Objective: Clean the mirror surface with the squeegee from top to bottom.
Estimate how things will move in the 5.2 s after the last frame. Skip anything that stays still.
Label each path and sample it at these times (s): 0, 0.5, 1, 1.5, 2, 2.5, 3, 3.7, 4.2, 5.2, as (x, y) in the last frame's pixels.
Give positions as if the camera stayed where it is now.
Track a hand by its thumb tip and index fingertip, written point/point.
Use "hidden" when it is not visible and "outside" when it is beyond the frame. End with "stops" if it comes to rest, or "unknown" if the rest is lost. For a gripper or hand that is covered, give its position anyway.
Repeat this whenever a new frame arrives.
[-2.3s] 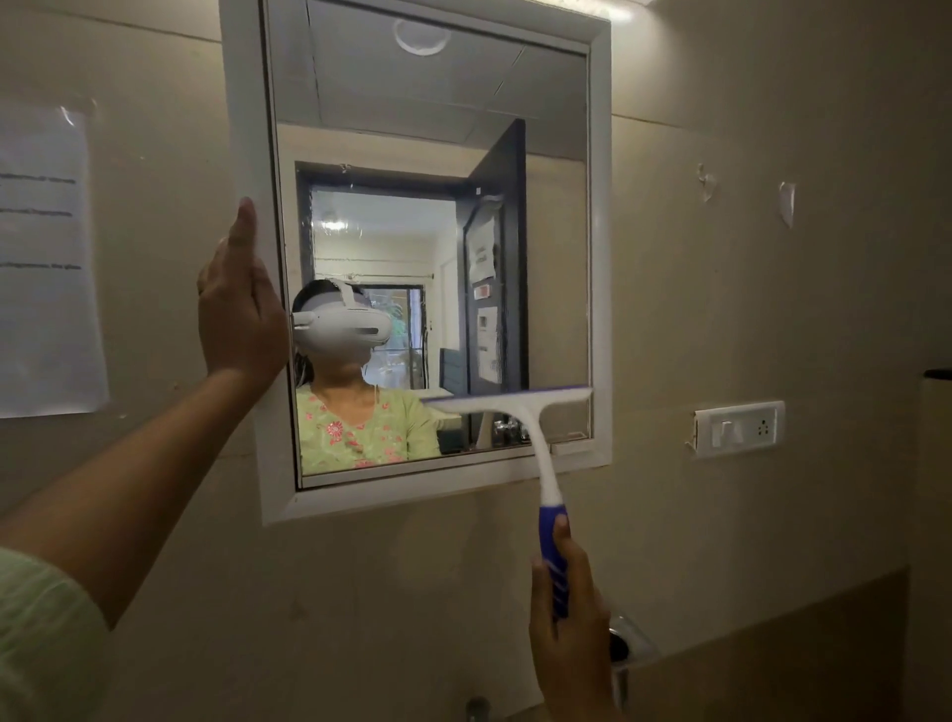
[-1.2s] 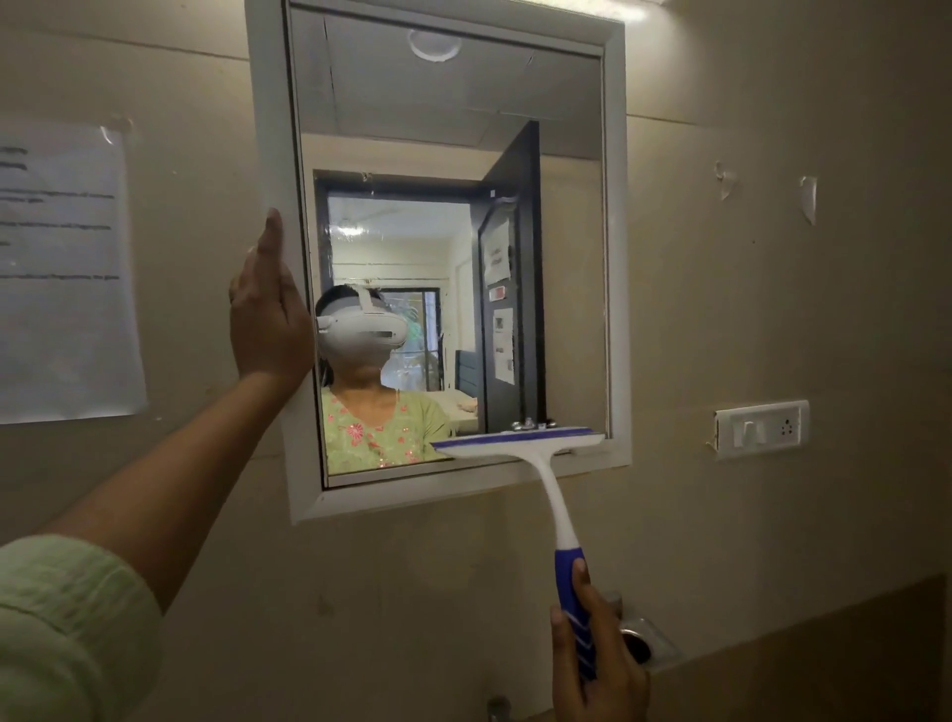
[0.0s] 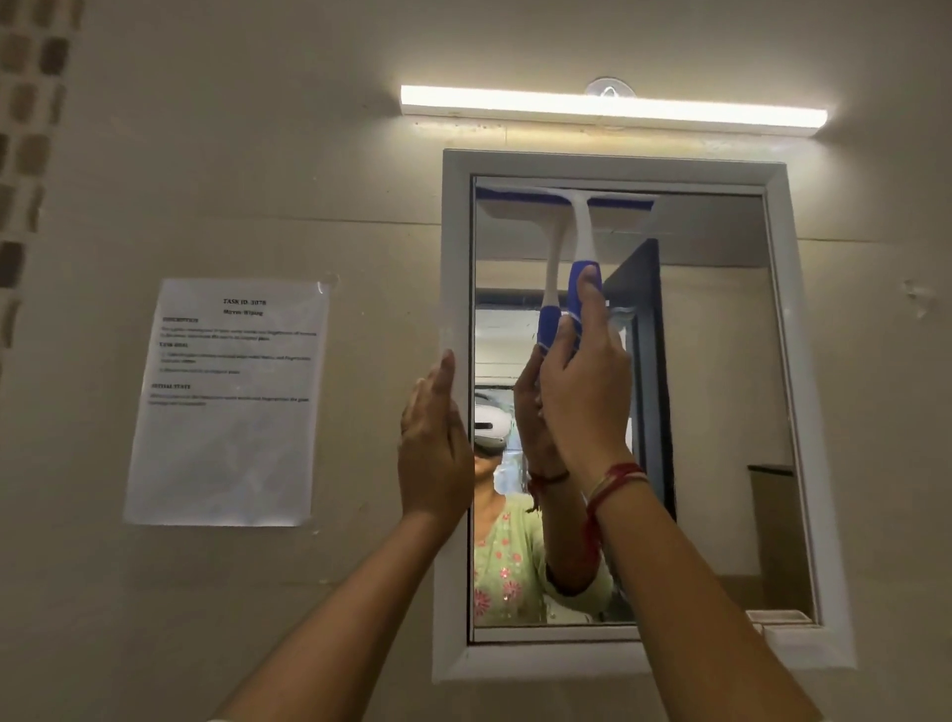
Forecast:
white squeegee with blue handle: (585, 250) (588, 321) (600, 460) (607, 593) outside outside (696, 495) (671, 248) (676, 254) (681, 569)
right hand: (566, 315)/(583, 274) (563, 398)/(590, 343) (573, 566)/(604, 494) outside/(610, 640) outside outside (687, 604)/(708, 528) (658, 308)/(680, 267) (666, 314)/(689, 267) (664, 686)/(700, 621)

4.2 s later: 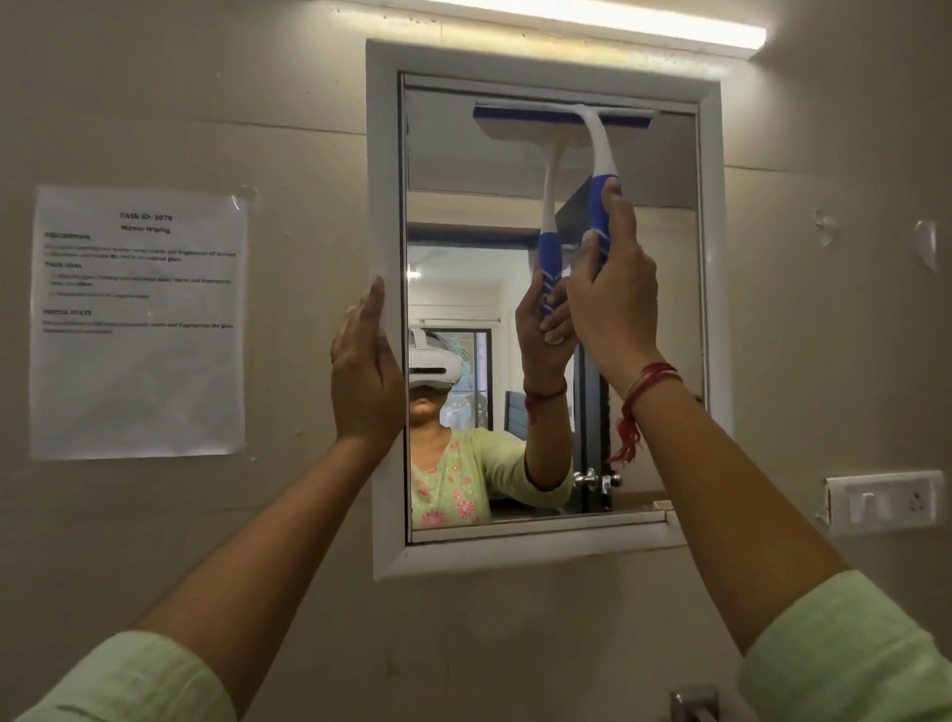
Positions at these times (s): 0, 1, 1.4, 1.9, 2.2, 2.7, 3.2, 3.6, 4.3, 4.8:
white squeegee with blue handle: (604, 164) (595, 464) (613, 606) (655, 595) (691, 335) (670, 163) (661, 153) (674, 194) (688, 397) (686, 491)
right hand: (592, 227)/(617, 179) (576, 561)/(607, 503) outside/(614, 644) (634, 716)/(661, 635) (674, 419)/(695, 365) (662, 228)/(679, 188) (644, 218)/(666, 179) (658, 264)/(682, 216) (666, 479)/(700, 428) (666, 584)/(697, 530)

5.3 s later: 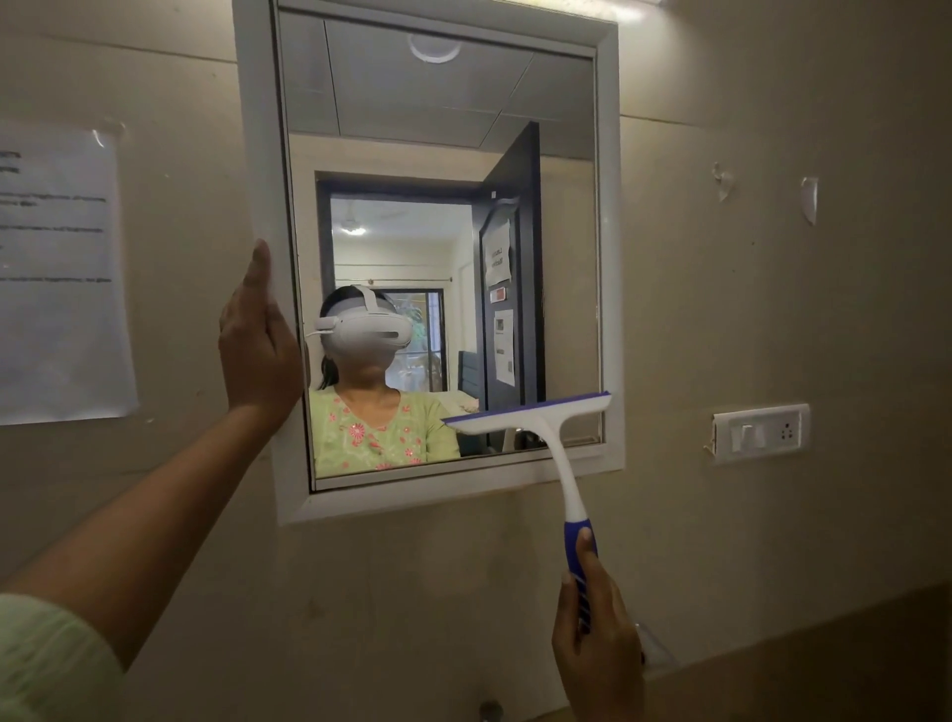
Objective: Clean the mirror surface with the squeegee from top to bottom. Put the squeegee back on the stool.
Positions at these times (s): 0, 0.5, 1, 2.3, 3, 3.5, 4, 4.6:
white squeegee with blue handle: (573, 497) (573, 530) (578, 528) (609, 480) (550, 616) outside outside outside
left hand: (265, 295)/(255, 241) (268, 302)/(256, 249) (269, 303)/(257, 250) (266, 306)/(253, 253) (99, 509)/(106, 475) outside unknown
right hand: (550, 584)/(576, 527) (555, 614)/(572, 565) (556, 612)/(586, 561) (579, 567)/(607, 518) outside/(583, 641) outside outside outside

